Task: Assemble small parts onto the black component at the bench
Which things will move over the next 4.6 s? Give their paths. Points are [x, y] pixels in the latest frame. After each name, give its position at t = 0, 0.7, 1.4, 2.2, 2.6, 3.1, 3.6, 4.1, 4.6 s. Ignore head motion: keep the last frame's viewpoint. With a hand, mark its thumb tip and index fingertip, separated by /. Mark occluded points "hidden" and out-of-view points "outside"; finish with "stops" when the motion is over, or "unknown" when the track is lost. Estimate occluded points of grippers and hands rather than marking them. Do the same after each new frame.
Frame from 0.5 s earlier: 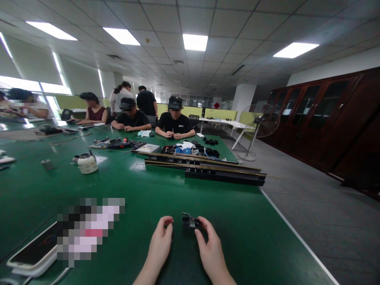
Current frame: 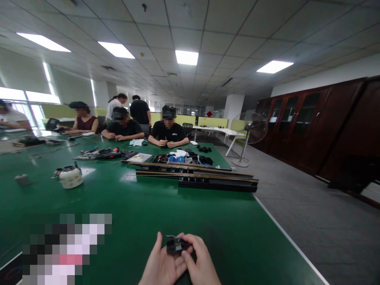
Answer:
small black and silver clip: [179, 245] [182, 245] [186, 242] [212, 226] [194, 233] [182, 242] [181, 247] [182, 248] [179, 246]
left hand: [170, 231]/[184, 236] [176, 229]/[184, 232] [172, 228]/[179, 230] [172, 225]/[179, 229] [171, 226]/[179, 230] [173, 229]/[179, 234] [176, 230]/[184, 238] [177, 230]/[184, 238] [174, 228]/[182, 236]
right hand: [187, 253]/[182, 239] [182, 255]/[177, 245] [187, 247]/[182, 240] [212, 227]/[210, 221] [195, 237]/[194, 230] [182, 250]/[177, 243] [183, 257]/[176, 248] [185, 258]/[177, 250] [186, 257]/[178, 239]

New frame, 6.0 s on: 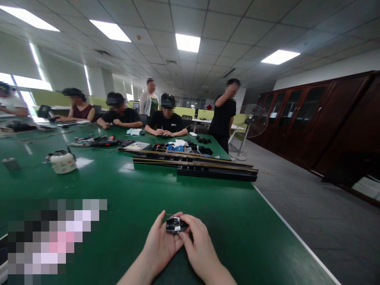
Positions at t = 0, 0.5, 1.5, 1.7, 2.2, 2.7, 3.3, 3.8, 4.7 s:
small black and silver clip: [178, 226] [179, 227] [198, 216] [205, 211] [203, 212] [178, 227] stops
right hand: [185, 234]/[179, 219] [184, 237]/[179, 223] [199, 219]/[196, 211] [206, 215]/[204, 208] [204, 216]/[203, 207] [179, 235]/[177, 228] [181, 235]/[175, 227] [181, 236]/[177, 228] [182, 233]/[178, 227]

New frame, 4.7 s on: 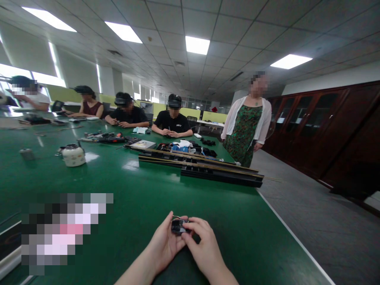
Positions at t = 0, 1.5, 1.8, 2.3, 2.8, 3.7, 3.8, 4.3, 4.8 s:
small black and silver clip: [183, 228] [183, 221] [182, 222] [181, 223] [181, 224] [183, 227] [183, 228] [189, 226] [198, 219]
left hand: [176, 214]/[185, 218] [173, 209]/[186, 210] [174, 210]/[186, 212] [174, 209]/[185, 212] [175, 211]/[185, 214] [177, 213]/[187, 216] [177, 214]/[187, 217] [176, 213]/[184, 217] [175, 212]/[184, 216]
right hand: [186, 234]/[182, 227] [190, 230]/[188, 219] [189, 231]/[186, 219] [189, 231]/[185, 221] [188, 232]/[185, 221] [187, 237]/[181, 225] [187, 237]/[181, 227] [191, 230]/[187, 223] [199, 223]/[197, 214]

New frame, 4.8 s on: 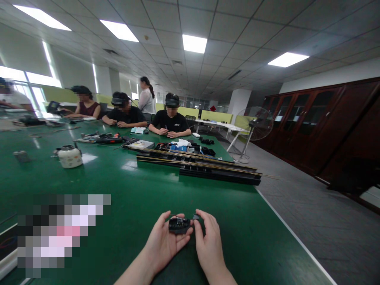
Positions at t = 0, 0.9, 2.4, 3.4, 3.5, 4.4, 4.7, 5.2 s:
small black and silver clip: [197, 218] [205, 213] [182, 226] [181, 226] stops
right hand: [197, 222]/[196, 213] [206, 218]/[205, 209] [184, 232]/[180, 224] [186, 240]/[182, 216] [186, 239]/[182, 217] [187, 237]/[184, 219] stops

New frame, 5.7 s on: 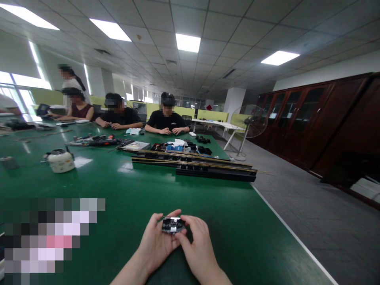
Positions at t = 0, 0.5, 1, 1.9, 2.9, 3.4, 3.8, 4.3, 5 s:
small black and silver clip: [174, 225] [174, 226] [174, 227] [177, 227] [181, 225] [193, 214] [202, 210] [207, 208] [180, 223]
left hand: [169, 214]/[181, 211] [169, 215]/[180, 212] [169, 213]/[180, 213] [170, 211]/[180, 215] [167, 211]/[177, 214] [167, 209]/[175, 213] [167, 209]/[173, 212] [165, 208]/[172, 210] [167, 210]/[174, 213]
right hand: [181, 235]/[180, 220] [181, 235]/[177, 221] [181, 235]/[177, 221] [179, 236]/[176, 227] [183, 229]/[180, 223] [195, 220]/[192, 211] [203, 215]/[201, 206] [208, 215]/[206, 204] [180, 232]/[177, 224]

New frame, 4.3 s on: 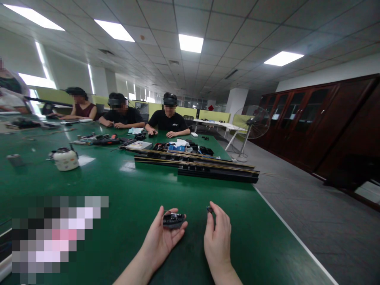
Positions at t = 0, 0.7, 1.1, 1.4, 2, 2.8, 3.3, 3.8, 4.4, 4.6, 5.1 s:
black plastic component housing: [173, 220] [175, 223] [174, 225] [175, 225] [181, 220] [184, 216] [180, 221] [175, 225] stops
small black and silver clip: [210, 209] [183, 223] [179, 225] [179, 227] [182, 219] [186, 216] [181, 220] [177, 225] stops
left hand: [168, 207]/[175, 210] [170, 210]/[177, 213] [171, 213]/[177, 215] [172, 213]/[178, 216] [174, 210]/[182, 214] [182, 221]/[181, 209] [172, 210]/[181, 211] [170, 209]/[181, 212] [171, 210]/[181, 214] stops
right hand: [211, 215]/[209, 205] [183, 232]/[180, 224] [183, 231]/[177, 223] [182, 235]/[176, 224] [189, 230]/[187, 214] [195, 224]/[193, 209] [189, 229]/[188, 214] [184, 236]/[181, 221] [182, 238]/[177, 223] [181, 238]/[177, 227] [182, 237]/[177, 227]

